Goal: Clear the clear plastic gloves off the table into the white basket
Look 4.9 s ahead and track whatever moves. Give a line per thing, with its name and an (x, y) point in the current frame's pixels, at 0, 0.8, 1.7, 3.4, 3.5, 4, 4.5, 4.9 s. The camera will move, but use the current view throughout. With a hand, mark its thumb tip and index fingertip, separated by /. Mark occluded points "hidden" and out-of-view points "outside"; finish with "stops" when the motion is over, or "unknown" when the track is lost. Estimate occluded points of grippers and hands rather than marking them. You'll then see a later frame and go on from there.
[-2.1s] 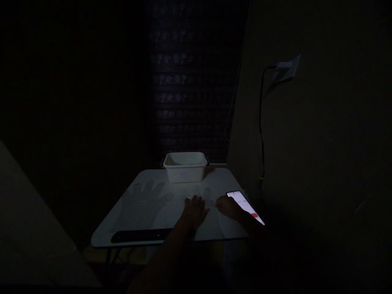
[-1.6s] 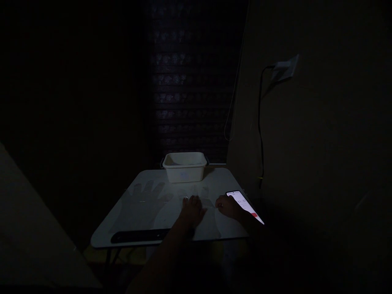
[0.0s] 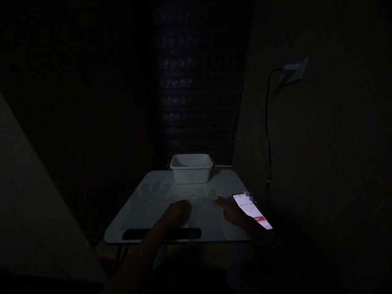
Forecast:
left hand: (188, 214)/(192, 208) (189, 219)/(196, 221) unknown
right hand: (227, 212)/(213, 204) (231, 231)/(215, 210) (218, 207)/(216, 205) unknown

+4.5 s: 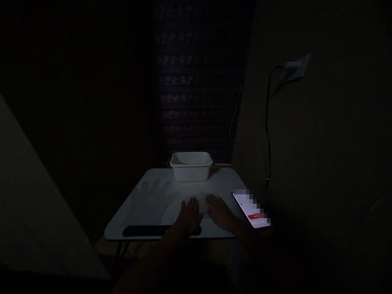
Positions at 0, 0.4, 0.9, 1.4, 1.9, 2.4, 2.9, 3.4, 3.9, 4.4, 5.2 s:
clear plastic glove: (203, 207) (205, 206) (201, 205) (202, 205) (201, 205) (208, 204) (207, 203) (202, 198) (198, 209) (197, 204) (200, 204)
left hand: (202, 214)/(199, 202) (202, 211)/(195, 199) (201, 208)/(196, 198) (196, 204)/(191, 195) (194, 206)/(192, 197) (206, 219)/(205, 216) (207, 220)/(207, 221) (194, 195)/(196, 197) (189, 195)/(191, 199) (189, 195)/(189, 195) (191, 201)/(191, 204)
right hand: (209, 209)/(205, 200) (214, 208)/(212, 198) (204, 207)/(202, 197) (208, 205)/(205, 196) (208, 207)/(206, 197) (216, 196)/(214, 188) (215, 196)/(214, 188) (224, 184)/(216, 189) (210, 197)/(207, 197) (210, 200)/(209, 200) (211, 199)/(211, 200)

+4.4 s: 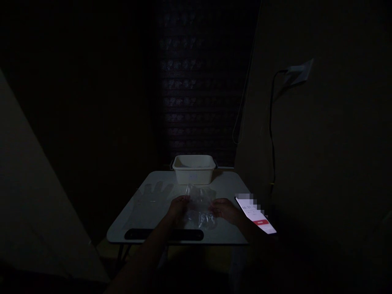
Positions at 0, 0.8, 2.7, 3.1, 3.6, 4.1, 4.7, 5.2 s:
left hand: (191, 198)/(191, 199) (193, 204)/(193, 208) (194, 204)/(197, 200) (198, 212)/(196, 202) (197, 213)/(194, 202) (199, 213)/(194, 202) (198, 213)/(193, 203) (199, 214)/(199, 203)

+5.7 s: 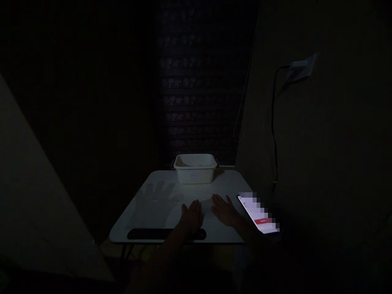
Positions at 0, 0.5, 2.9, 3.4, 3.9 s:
right hand: (212, 208)/(210, 200) (216, 206)/(215, 197) (214, 201)/(214, 202) (212, 198)/(211, 195) (213, 193)/(208, 196)

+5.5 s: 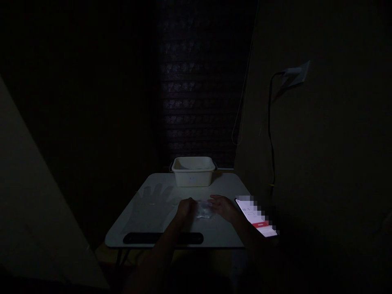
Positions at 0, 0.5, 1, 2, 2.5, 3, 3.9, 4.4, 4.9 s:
clear plastic glove: (204, 209) hidden hidden hidden (204, 213) (196, 212) (193, 204) (194, 199) (208, 163)
left hand: (194, 202)/(198, 203) (207, 225)/(203, 206) (211, 234)/(205, 208) (211, 234)/(206, 209) (206, 220)/(202, 210) (187, 203)/(188, 202) (192, 203)/(192, 204) (187, 200)/(187, 198) (185, 176)/(186, 169)
right hand: (215, 201)/(210, 197) (201, 213)/(198, 203) (199, 217)/(197, 206) (199, 216)/(198, 207) (207, 207)/(204, 204) (203, 206)/(200, 207) (197, 199)/(195, 196) (199, 197)/(199, 199) (213, 161)/(211, 163)

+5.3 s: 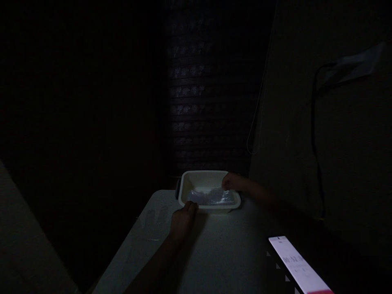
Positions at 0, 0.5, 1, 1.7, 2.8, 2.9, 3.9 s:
clear plastic glove: (149, 237) (149, 237) (149, 237) (179, 238) (212, 249) (214, 250) (218, 250)
left hand: (195, 212)/(197, 208) (196, 210)/(197, 195) (174, 221)/(175, 205) (186, 269)/(178, 252) (222, 285)/(211, 253) unknown
right hand: (225, 189)/(223, 191) (230, 188)/(225, 181) (229, 202)/(221, 197) (230, 268)/(222, 258) (230, 274)/(225, 250) (230, 276)/(225, 251) (233, 277)/(232, 252)

